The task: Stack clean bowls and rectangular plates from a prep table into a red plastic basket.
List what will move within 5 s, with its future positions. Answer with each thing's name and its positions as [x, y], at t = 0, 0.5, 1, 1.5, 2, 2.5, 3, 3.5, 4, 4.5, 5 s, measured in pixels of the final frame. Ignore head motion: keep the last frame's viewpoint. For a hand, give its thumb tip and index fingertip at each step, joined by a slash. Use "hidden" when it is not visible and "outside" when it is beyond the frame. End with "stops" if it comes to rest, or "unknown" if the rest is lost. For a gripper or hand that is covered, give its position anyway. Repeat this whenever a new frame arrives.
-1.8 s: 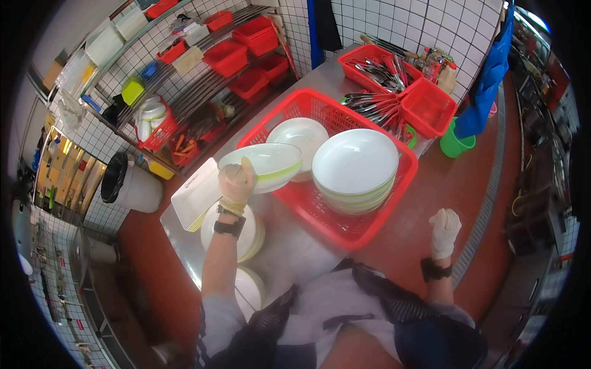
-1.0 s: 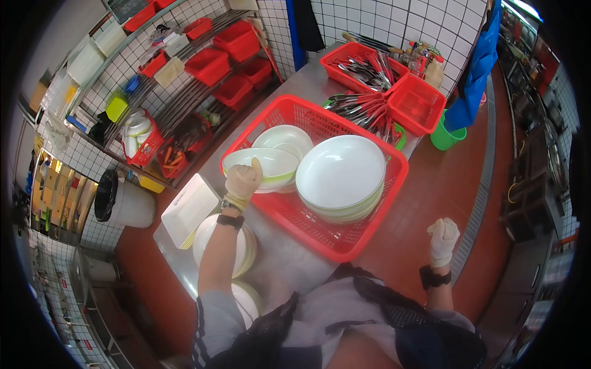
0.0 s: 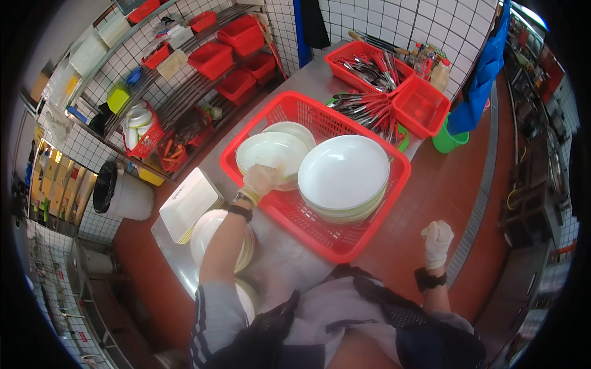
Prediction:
small stack of white green-rimmed bowls: [272, 157] [283, 145] [283, 145] [283, 145] [283, 145] [283, 145] [283, 145] [283, 145] [283, 145] [283, 145] hidden
small stack of white green-rimmed bowls: [220, 239] [220, 239] [220, 239] [220, 239] [220, 239] [218, 242] [214, 245] [198, 237] [235, 178] [264, 156] [274, 149]
left hand: [280, 169]/[275, 164] [289, 178]/[284, 177] [272, 182]/[271, 179] [201, 265]/[195, 268] [214, 266]/[209, 261] [202, 268]/[200, 263] [196, 262]/[194, 262] [178, 258]/[184, 260] [204, 197]/[212, 202] [238, 173]/[243, 177] [246, 160]/[249, 160]
right hand: [433, 224]/[429, 235] [437, 229]/[436, 239] [427, 226]/[426, 231] [379, 227]/[382, 231] [356, 244]/[357, 249] [356, 248]/[352, 246] [356, 247]/[352, 246] [365, 246]/[363, 245] [382, 244]/[383, 246] [396, 239]/[397, 241] [399, 238]/[401, 240]

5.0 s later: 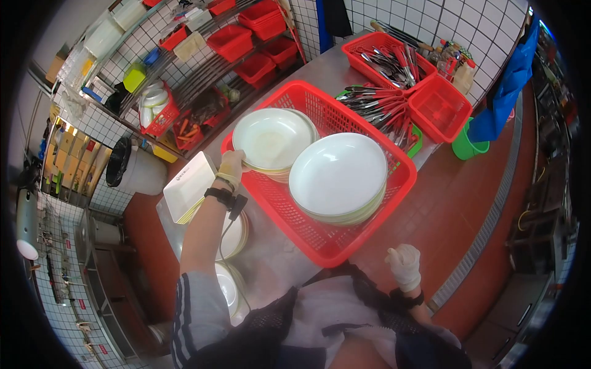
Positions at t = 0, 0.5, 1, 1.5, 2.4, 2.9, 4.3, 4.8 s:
small stack of white green-rimmed bowls: [224, 290] [224, 290] [224, 290] [224, 290] [223, 288] [219, 289] [206, 299] [196, 285]
left hand: [243, 150]/[248, 150] [246, 147]/[250, 153] [223, 203]/[229, 211] [200, 298]/[209, 300] [222, 315]/[219, 317] [215, 312]/[215, 313] [206, 322]/[208, 317] [187, 312]/[190, 305]
right hand: [389, 252]/[390, 256] [390, 247]/[391, 254] [375, 240]/[376, 247] [288, 217]/[281, 213] [271, 141]/[265, 134] [250, 156]/[254, 137] [223, 285]/[232, 283] [218, 278]/[218, 279]

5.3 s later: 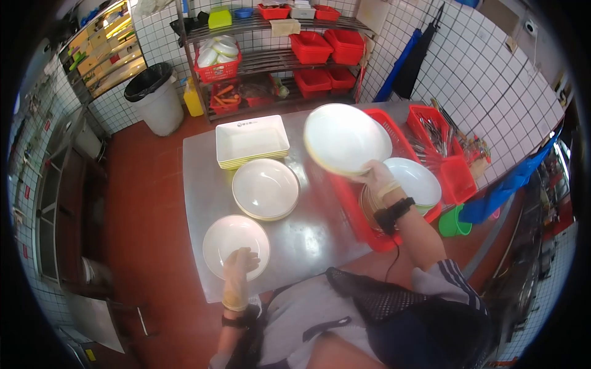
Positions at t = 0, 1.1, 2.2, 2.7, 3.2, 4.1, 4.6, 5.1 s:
small stack of white green-rimmed bowls: [343, 139] [368, 132] [364, 137] [364, 137] [364, 137] [364, 137] [364, 137] hidden
small stack of white green-rimmed bowls: [236, 247] [236, 247] [236, 247] [236, 248] [251, 260] [369, 152] [381, 124] [374, 129]
left hand: [244, 248]/[251, 247] [220, 266]/[226, 265] [217, 269]/[217, 270] [222, 271]/[220, 265] [234, 283]/[232, 270] [270, 254]/[279, 258] [268, 261]/[277, 263] [269, 260]/[278, 262]
right hand: [364, 161]/[355, 153] [372, 155]/[375, 144] [361, 156]/[356, 153] [307, 234]/[302, 232] [277, 248]/[268, 243] [410, 163]/[401, 156] [406, 129]/[397, 128] [393, 148]/[395, 137]

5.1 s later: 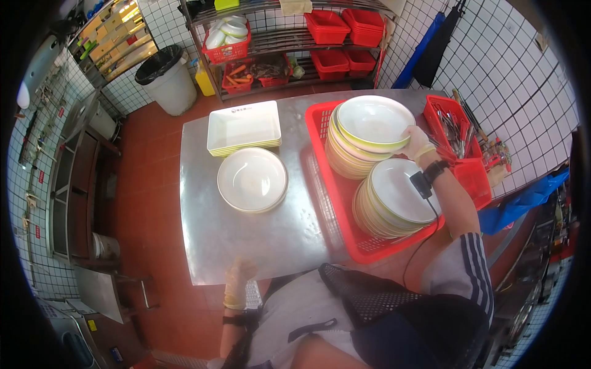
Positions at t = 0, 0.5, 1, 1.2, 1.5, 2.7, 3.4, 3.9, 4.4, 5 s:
small stack of white green-rimmed bowls: [252, 179] [252, 179] [252, 179] [252, 179] [252, 179] [252, 179] [305, 239] [413, 199] [431, 184] [421, 186]
left hand: [238, 257]/[249, 259] [235, 258]/[247, 261] [235, 257]/[245, 260] [233, 259]/[242, 262] [224, 256]/[234, 257] [224, 204]/[226, 203] [259, 250]/[264, 251] [280, 242]/[290, 248] [270, 243]/[281, 249] [269, 242]/[279, 249]
right hand: [396, 146]/[399, 133] [389, 143]/[396, 134] [401, 138]/[399, 144] [400, 138]/[398, 144] [403, 129]/[408, 138] [369, 249]/[363, 256] [349, 246]/[341, 219] [448, 227]/[452, 199] [461, 201]/[455, 189] [453, 191]/[446, 185]

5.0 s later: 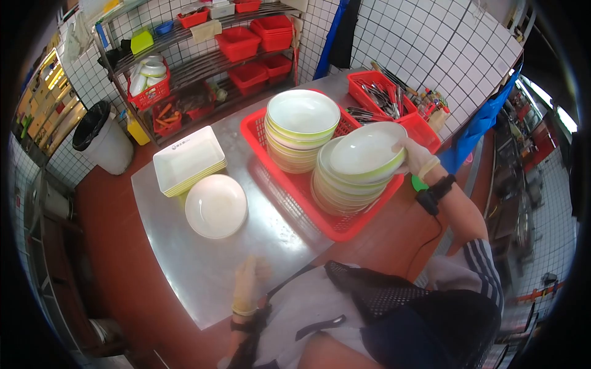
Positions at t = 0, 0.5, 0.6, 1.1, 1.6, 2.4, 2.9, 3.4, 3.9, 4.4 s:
small stack of white green-rimmed bowls: [216, 207] [216, 207] [216, 207] [216, 207] [216, 207] [217, 205] [216, 206] [222, 225] [291, 216] [363, 140]
left hand: [252, 254]/[264, 258] [245, 258]/[257, 262] [242, 260]/[254, 264] [235, 261]/[247, 265] [230, 253]/[227, 250] [211, 229]/[213, 223] [212, 230]/[210, 225] [216, 256]/[208, 242] [264, 258]/[264, 241] [277, 219]/[293, 222]
right hand: [398, 142]/[390, 141] [394, 148]/[389, 145] [393, 152]/[390, 148] [402, 156]/[401, 152] [398, 151]/[396, 141] [388, 147]/[392, 149] [387, 151]/[388, 153] [376, 172]/[371, 163] [333, 225]/[339, 220] [408, 133]/[411, 136]

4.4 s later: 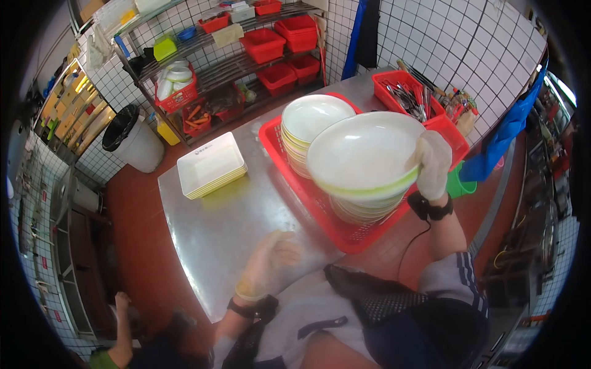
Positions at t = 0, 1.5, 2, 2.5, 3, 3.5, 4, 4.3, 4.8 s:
small stack of white green-rimmed bowls: [368, 155] [379, 160] stops
stack of white rectangular plates: [211, 164] [211, 164] [211, 164] [209, 163] [211, 178] [230, 224] [236, 226] [235, 227] [203, 262]
stack of white rectangular plates: [218, 184] [218, 184] [218, 184] [221, 181] [230, 188] [229, 227] stops
left hand: [276, 232]/[293, 234] [264, 243]/[276, 246] [254, 243]/[256, 239] [202, 185]/[193, 181] [221, 201]/[219, 206] [265, 245]/[263, 239] [228, 251]/[224, 252] [223, 251]/[223, 257] [196, 289]/[200, 290]
right hand: [413, 149]/[418, 152] [411, 158]/[412, 163] [384, 218]/[384, 211] [377, 259]/[371, 253] [354, 256]/[350, 253] [328, 254]/[318, 249] [327, 255]/[316, 251] [330, 255]/[317, 249] [293, 248]/[295, 246]

